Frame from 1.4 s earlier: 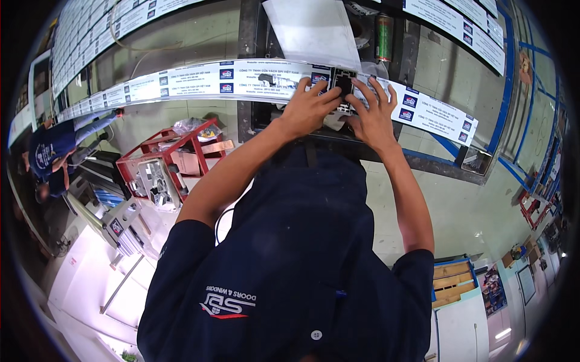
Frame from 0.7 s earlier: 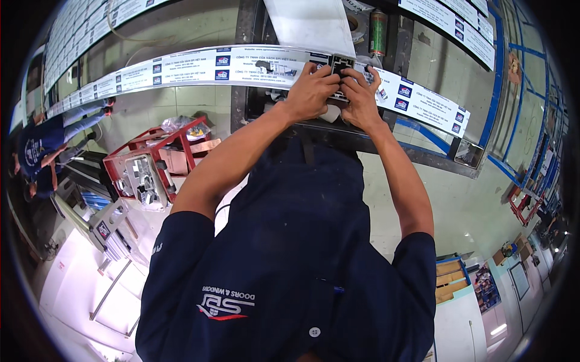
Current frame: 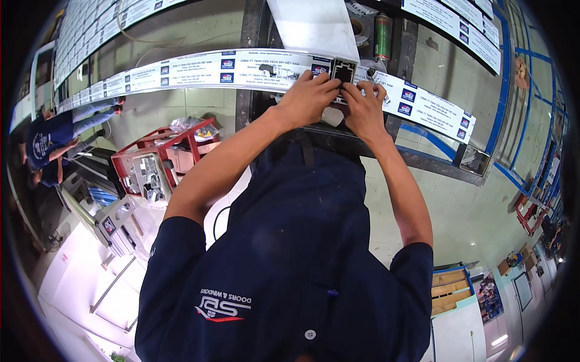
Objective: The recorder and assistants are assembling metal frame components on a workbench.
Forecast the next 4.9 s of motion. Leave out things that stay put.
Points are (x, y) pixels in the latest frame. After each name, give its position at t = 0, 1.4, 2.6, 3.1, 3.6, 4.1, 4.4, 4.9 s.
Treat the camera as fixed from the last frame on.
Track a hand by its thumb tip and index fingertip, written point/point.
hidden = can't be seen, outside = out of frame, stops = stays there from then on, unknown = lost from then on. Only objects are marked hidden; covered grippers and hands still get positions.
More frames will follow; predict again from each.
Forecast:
small tape-wrapped marking tool: (372, 75) (361, 71) (326, 64) (329, 59) (328, 62) (329, 87) (301, 132) (367, 75)
left hand: (322, 102)/(333, 92) (285, 77)/(291, 68) (296, 79)/(301, 69) (296, 78)/(301, 68) (297, 78)/(303, 68) (300, 89)/(303, 67) (326, 135)/(331, 116) (341, 69)/(341, 61)
right hand: (346, 105)/(344, 94) (374, 88)/(379, 82) (369, 84)/(371, 74) (374, 81)/(375, 79) (376, 76)/(379, 78) (364, 99)/(376, 90) (342, 117)/(343, 114) (390, 74)/(401, 69)

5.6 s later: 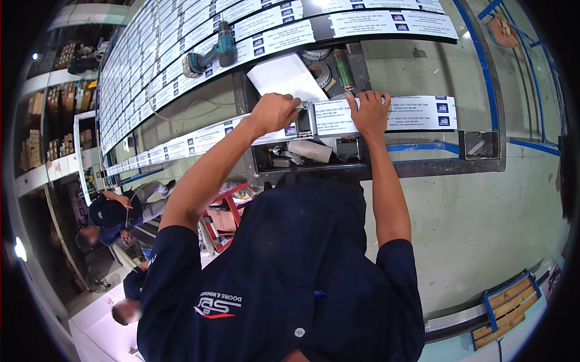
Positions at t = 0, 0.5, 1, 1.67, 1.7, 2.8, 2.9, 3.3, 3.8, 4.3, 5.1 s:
left hand: (297, 111)/(293, 107) (296, 117)/(295, 110) (299, 109)/(298, 103) (301, 112)/(295, 109) (300, 113)/(294, 110) (296, 112)/(292, 108) (300, 110)/(294, 106) (297, 109)/(296, 104) (329, 100)/(331, 96) (241, 168)/(239, 165) (255, 154)/(252, 155)
right hand: (349, 95)/(360, 97) (350, 95)/(360, 97) (349, 95)/(360, 98) (350, 96)/(360, 98) (350, 96)/(360, 98) (348, 95)/(359, 97) (348, 96)/(359, 97) (348, 96)/(359, 97) (368, 95)/(378, 92) (346, 118)/(355, 101) (359, 163)/(379, 149)

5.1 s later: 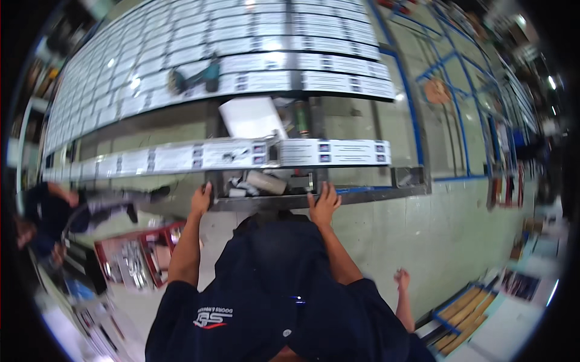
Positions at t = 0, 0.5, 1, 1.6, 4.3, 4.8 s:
left hand: (209, 188)/(204, 191) (215, 193)/(202, 191) (218, 201)/(200, 196) (218, 199)/(203, 196) unknown
right hand: (308, 194)/(325, 181) (309, 196)/(327, 182) (312, 198)/(330, 184) (314, 195)/(332, 181) (293, 206)/(310, 193) unknown

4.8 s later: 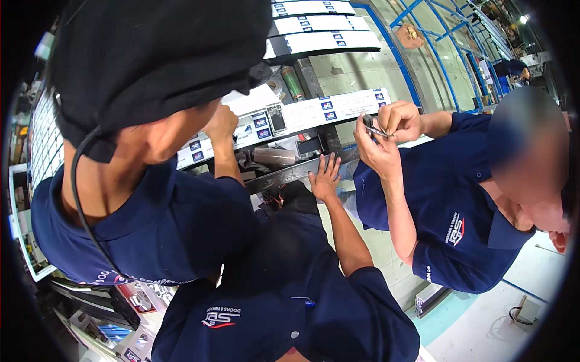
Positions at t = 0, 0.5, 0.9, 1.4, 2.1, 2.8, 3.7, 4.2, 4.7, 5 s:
small tape-wrapped marking tool: (375, 128) (375, 128) (375, 128) (375, 128) (375, 128) (375, 128) (321, 135) (286, 139) (289, 126) (286, 118)

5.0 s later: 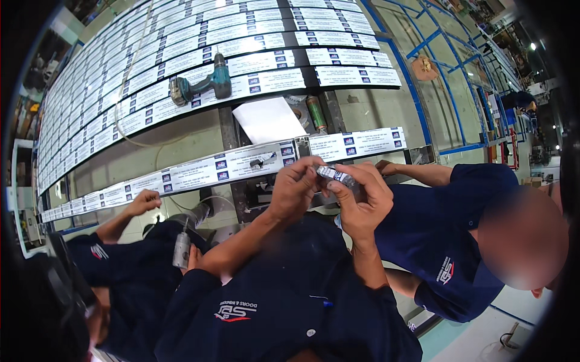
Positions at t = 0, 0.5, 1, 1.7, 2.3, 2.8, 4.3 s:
small tape-wrapped marking tool: (334, 176) (344, 177) (330, 181) (326, 171) (310, 152) (303, 157) (347, 154)
left hand: (309, 168)/(322, 161) (327, 201)/(334, 192) (321, 194)/(335, 210) (343, 144)/(346, 151) (333, 119)/(336, 123) (328, 130)/(328, 128) (325, 215)/(321, 211)
right hand: (328, 183)/(340, 166) (342, 183)/(344, 168) (342, 176)/(331, 166) (362, 134)/(351, 130) (426, 161)/(429, 170) (419, 163)/(422, 169) (385, 130)/(382, 140)

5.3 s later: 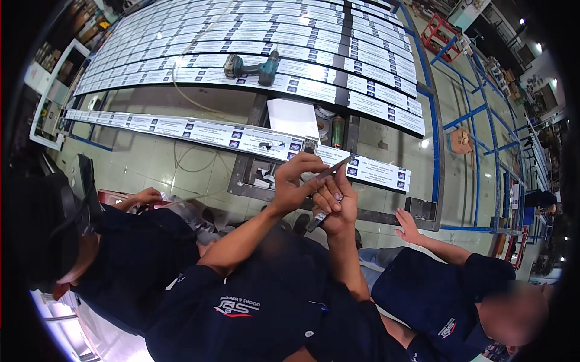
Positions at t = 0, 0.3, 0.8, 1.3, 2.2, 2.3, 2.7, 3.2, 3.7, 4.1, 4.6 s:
small tape-wrapped marking tool: (320, 218) (309, 212) (323, 191) (345, 185) (327, 196) (325, 198) (333, 194) (338, 196) (333, 203) (331, 218) (325, 204)
flat steel blade strip: (333, 168) (326, 162) (320, 151) (297, 140) (312, 143) (311, 143) (317, 145) (306, 161) (300, 197) (293, 202) (295, 200)
left hand: (323, 178)/(325, 167) (313, 165)/(314, 164) (301, 148)/(305, 158) (291, 140)/(290, 148) (306, 163)/(306, 156) (309, 163)/(309, 155) (313, 161)/(308, 154) (302, 181)/(297, 174) (294, 199)/(294, 195) (286, 205)/(288, 201) (298, 174)/(297, 166)
right hand: (344, 167)/(337, 174) (336, 168)/(326, 165) (353, 175)/(336, 179) (349, 187)/(337, 185) (339, 197)/(319, 199) (335, 195)/(315, 195) (335, 195)/(323, 187) (341, 193)/(330, 192) (337, 199)/(331, 200) (331, 220)/(330, 214) (326, 208)/(325, 201)

